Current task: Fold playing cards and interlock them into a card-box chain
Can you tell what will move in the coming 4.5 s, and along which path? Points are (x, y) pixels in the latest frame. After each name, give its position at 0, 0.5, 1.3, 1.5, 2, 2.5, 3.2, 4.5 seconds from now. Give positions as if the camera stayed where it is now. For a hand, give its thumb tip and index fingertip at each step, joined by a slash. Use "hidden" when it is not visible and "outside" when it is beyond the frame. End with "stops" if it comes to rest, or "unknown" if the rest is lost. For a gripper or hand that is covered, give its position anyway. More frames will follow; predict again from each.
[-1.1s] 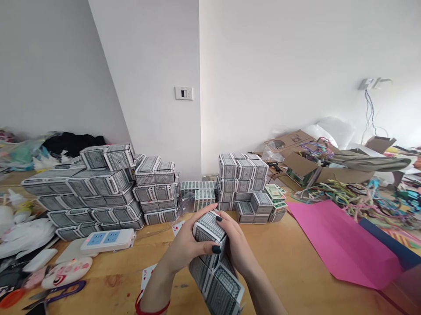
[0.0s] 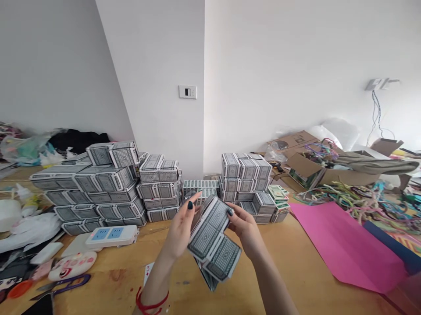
interlocked playing-card box chain: (213, 243) (215, 235) (214, 235) (217, 237) (223, 230) (216, 236) (205, 237) (202, 244)
left hand: (196, 206)/(203, 194) (212, 219)/(212, 198) (210, 215)/(211, 200) (213, 214)/(216, 202) (204, 214)/(208, 199) (213, 216)/(209, 201) (206, 211)/(204, 201) (203, 221)/(203, 210)
right hand: (229, 212)/(224, 205) (235, 210)/(231, 203) (229, 217)/(228, 205) (229, 220)/(229, 207) (243, 204)/(238, 206) (230, 208)/(226, 208) (212, 221)/(214, 212) (210, 224)/(211, 210)

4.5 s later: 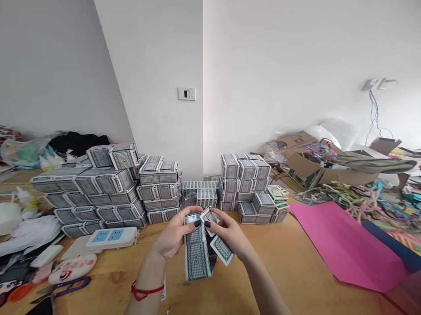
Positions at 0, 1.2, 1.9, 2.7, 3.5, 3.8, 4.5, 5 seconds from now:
interlocked playing-card box chain: (201, 245) (200, 240) (203, 244) (204, 249) (206, 238) (207, 237) (201, 238) (201, 238)
left hand: (202, 221)/(202, 211) (203, 221)/(200, 215) (204, 221)/(198, 215) (207, 223)/(200, 218) (205, 216)/(201, 206) (203, 209)/(204, 204) stops
right hand: (209, 224)/(210, 211) (205, 224)/(207, 211) (210, 223)/(210, 212) (212, 224)/(211, 214) (216, 216)/(216, 210) (217, 214)/(218, 208) (214, 218)/(213, 210) (215, 220)/(215, 210)

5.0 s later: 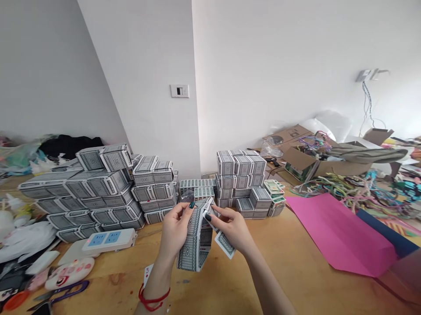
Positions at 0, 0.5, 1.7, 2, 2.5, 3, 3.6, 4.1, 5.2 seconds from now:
interlocked playing-card box chain: (197, 236) (200, 235) (202, 230) (201, 228) (199, 219) (198, 220) (198, 219) (199, 219) (202, 225)
left hand: (195, 206)/(196, 210) (197, 207)/(198, 208) (195, 207)/(193, 202) (195, 206)/(190, 193) (196, 206)/(187, 193) (195, 205)/(188, 193) (194, 206)/(187, 194) (196, 206)/(187, 194) (196, 209)/(189, 198)

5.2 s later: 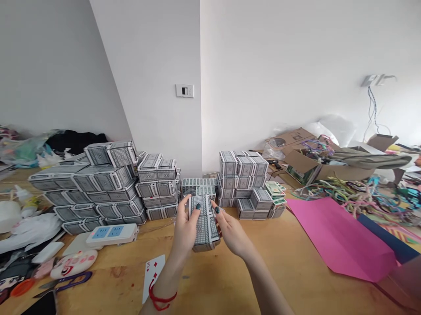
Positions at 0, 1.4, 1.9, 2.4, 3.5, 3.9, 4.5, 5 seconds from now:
interlocked playing-card box chain: (203, 222) (192, 241) (193, 245) (193, 243) (197, 250) (197, 243) (198, 251) (196, 244)
left hand: (198, 207)/(191, 196) (194, 209)/(193, 215) (195, 211)/(195, 213) (196, 210)/(194, 213) (192, 211)/(195, 198) (205, 219)/(196, 199) (205, 230)/(201, 206) (203, 228)/(198, 202)
right hand: (217, 210)/(210, 202) (203, 241)/(201, 212) (204, 241)/(202, 213) (203, 240)/(199, 212) (210, 226)/(210, 204) (213, 215)/(215, 202) (209, 221)/(211, 208) (210, 223)/(212, 206)

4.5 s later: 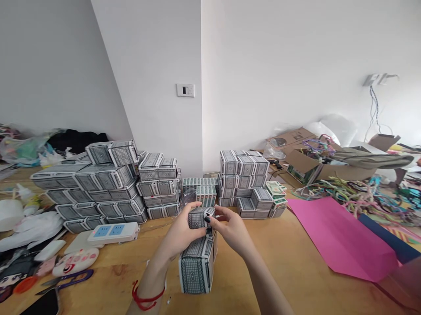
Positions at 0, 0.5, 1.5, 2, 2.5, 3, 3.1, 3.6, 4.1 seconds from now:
left hand: (206, 229)/(202, 205) (204, 226)/(199, 201) (201, 227)/(197, 209) (199, 229)/(195, 211) (199, 227)/(195, 210) (200, 227)/(197, 210) stops
right hand: (210, 219)/(212, 207) (211, 221)/(213, 205) (211, 224)/(208, 211) (213, 226)/(208, 211) (209, 233)/(207, 211) stops

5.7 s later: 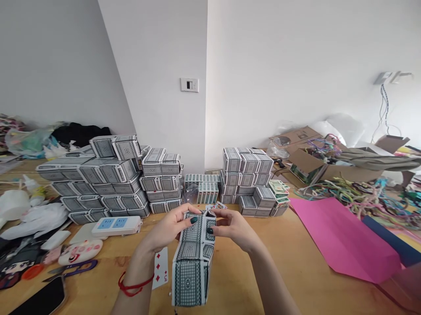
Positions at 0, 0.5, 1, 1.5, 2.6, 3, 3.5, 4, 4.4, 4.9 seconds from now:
interlocked playing-card box chain: (193, 257) (193, 255) (196, 253) (195, 250) (194, 213) (199, 200) (199, 200) (202, 202) (203, 203) (209, 219)
left hand: (199, 217)/(200, 217) (199, 214)/(202, 213) (200, 213)/(204, 211) (202, 210)/(205, 208) (186, 203)/(186, 195) (193, 200)/(186, 183) (195, 202)/(196, 192) (198, 203)/(199, 192) (200, 203)/(201, 193) (208, 209)/(210, 211)
right hand: (210, 231)/(204, 214) (212, 229)/(205, 213) (213, 229)/(207, 211) (212, 226)/(209, 210) (212, 216)/(201, 214) (212, 210)/(204, 212) (213, 211)/(207, 213) (212, 214)/(209, 215) (214, 214)/(213, 200) (222, 206)/(213, 198)

